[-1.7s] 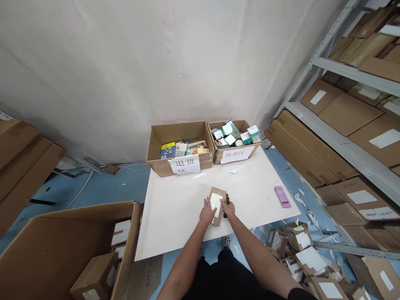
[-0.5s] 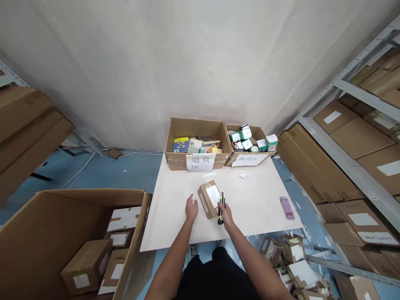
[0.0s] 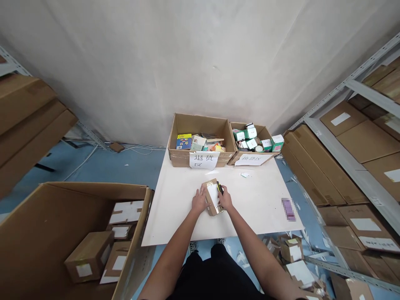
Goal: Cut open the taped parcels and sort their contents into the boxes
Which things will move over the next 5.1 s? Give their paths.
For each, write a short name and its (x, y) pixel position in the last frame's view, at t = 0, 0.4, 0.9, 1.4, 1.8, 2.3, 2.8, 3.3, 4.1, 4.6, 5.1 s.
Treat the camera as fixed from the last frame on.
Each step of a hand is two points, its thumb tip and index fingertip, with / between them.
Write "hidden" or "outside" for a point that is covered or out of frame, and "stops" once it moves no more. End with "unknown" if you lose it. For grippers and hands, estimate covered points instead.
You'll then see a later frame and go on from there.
black and yellow utility knife: (220, 192) (215, 187) (216, 194) (227, 217) (234, 206) (238, 194) (236, 205) (233, 198) (235, 212) hidden hidden
left hand: (210, 205)/(207, 187) (215, 202)/(209, 188) (214, 203)/(209, 188) (215, 204)/(211, 188) (216, 204)/(212, 189) (216, 199)/(211, 190) (215, 200)/(215, 192) (215, 201)/(216, 192) (215, 201)/(216, 192) (218, 201)/(215, 192) (215, 213)/(213, 202)
right hand: (218, 191)/(219, 187) (215, 190)/(213, 183) (216, 201)/(214, 193) (231, 227)/(226, 220) (229, 207)/(236, 202) (236, 192)/(236, 191) (233, 197)/(233, 201) (232, 198)/(232, 200) (232, 205)/(232, 207) unknown

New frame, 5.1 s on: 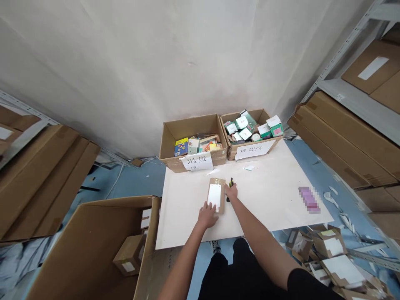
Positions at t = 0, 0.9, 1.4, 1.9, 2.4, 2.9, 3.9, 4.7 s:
small taped cardboard parcel with white label: (216, 196) (218, 194) (220, 197) (221, 197) (221, 197) (221, 196) (219, 196) (221, 205)
black and yellow utility knife: hidden (239, 186) (243, 191) (245, 201) (247, 205) (247, 201) (259, 213) (263, 196)
left hand: (217, 214)/(215, 203) (224, 201)/(216, 188) (224, 200)/(222, 189) (224, 199)/(223, 189) unknown

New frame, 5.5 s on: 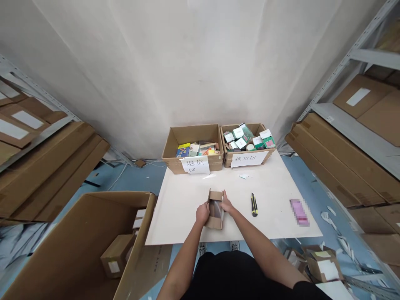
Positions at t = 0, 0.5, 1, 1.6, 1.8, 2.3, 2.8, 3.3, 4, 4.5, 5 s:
small taped cardboard parcel with white label: (215, 209) (215, 208) (215, 207) (214, 209) (215, 209) (216, 210) (197, 198) (186, 198) (182, 197) stops
translucent white wrapping sheet: (215, 208) (215, 208) (215, 205) (213, 203) (216, 202) (217, 210) (216, 201) (215, 205) (221, 197) (218, 199) (218, 200)
left hand: (207, 203)/(209, 205) (205, 203)/(208, 197) (213, 221)/(210, 224) (212, 232)/(211, 228) (212, 231)/(211, 228) (213, 230)/(212, 228) (193, 217)/(192, 219) (177, 216)/(183, 209) (209, 216)/(213, 213) (207, 197)/(209, 193) (209, 212)/(211, 209)
right hand: (217, 205)/(221, 194) (227, 206)/(231, 199) (223, 207)/(224, 191) (217, 201)/(216, 193) (214, 209)/(213, 201) (217, 208)/(217, 203) (219, 194)/(216, 188) (217, 212)/(217, 206) (225, 205)/(224, 198) (215, 218)/(208, 210) (233, 202)/(234, 195)

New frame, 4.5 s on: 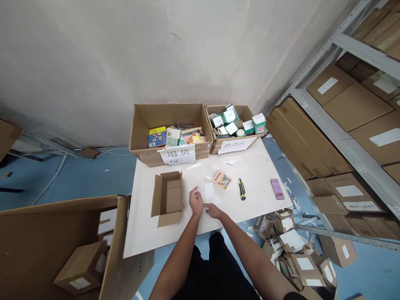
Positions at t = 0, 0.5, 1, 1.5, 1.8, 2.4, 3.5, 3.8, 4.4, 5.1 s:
small orange illustrated packet: (222, 179) (221, 179) (222, 183) (229, 180) (241, 174) (237, 160) (202, 143) (195, 135) (193, 139) (193, 139)
left hand: (197, 192)/(198, 186) (199, 205)/(200, 200) (197, 210)/(195, 199) (226, 183)/(222, 180) (241, 181)/(234, 171) (250, 173)/(238, 159) (199, 151)/(193, 142) (187, 141)/(183, 131) (191, 171)/(193, 167) (216, 218)/(211, 205)
right hand: (207, 211)/(199, 204) (223, 191)/(223, 184) (222, 188)/(228, 182) (233, 180)/(234, 177) (251, 179)/(246, 170) (255, 171)/(251, 158) (216, 150)/(214, 142) (207, 140)/(206, 130) (219, 160)/(217, 155) (223, 201)/(220, 196)

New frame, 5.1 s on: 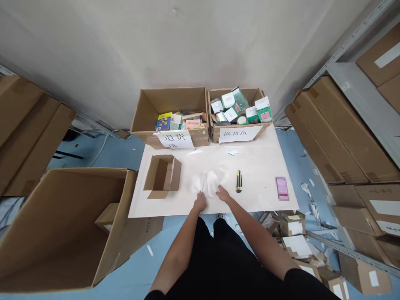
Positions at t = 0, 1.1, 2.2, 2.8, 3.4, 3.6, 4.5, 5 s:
small taped cardboard parcel with white label: (163, 176) (167, 181) (302, 234) outside hidden hidden hidden hidden
translucent white wrapping sheet: (209, 182) (163, 185) (302, 240) (302, 240) hidden hidden hidden hidden
left hand: (206, 204)/(205, 191) (166, 205)/(166, 197) (281, 252)/(285, 253) outside outside (340, 299)/(367, 296) (62, 239)/(50, 225) (35, 241)/(23, 232)
right hand: (215, 190)/(215, 185) (157, 193)/(156, 192) (287, 261)/(289, 254) outside outside outside (93, 221)/(83, 212) (48, 220)/(32, 215)

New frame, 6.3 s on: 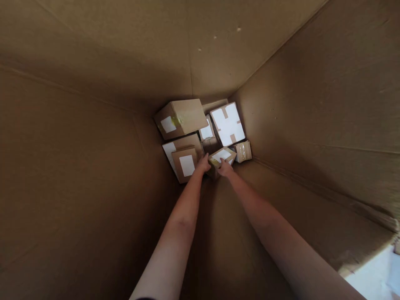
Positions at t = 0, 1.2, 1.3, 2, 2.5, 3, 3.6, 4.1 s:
black and yellow utility knife: outside outside outside outside outside outside (300, 290) outside
small cardboard parcel with yellowish tape and white label: (223, 158) (359, 185) hidden outside outside outside outside outside
left hand: (210, 167)/(209, 154) (284, 275)/(392, 236) unknown
right hand: (216, 170)/(220, 157) (385, 292)/(386, 222) unknown

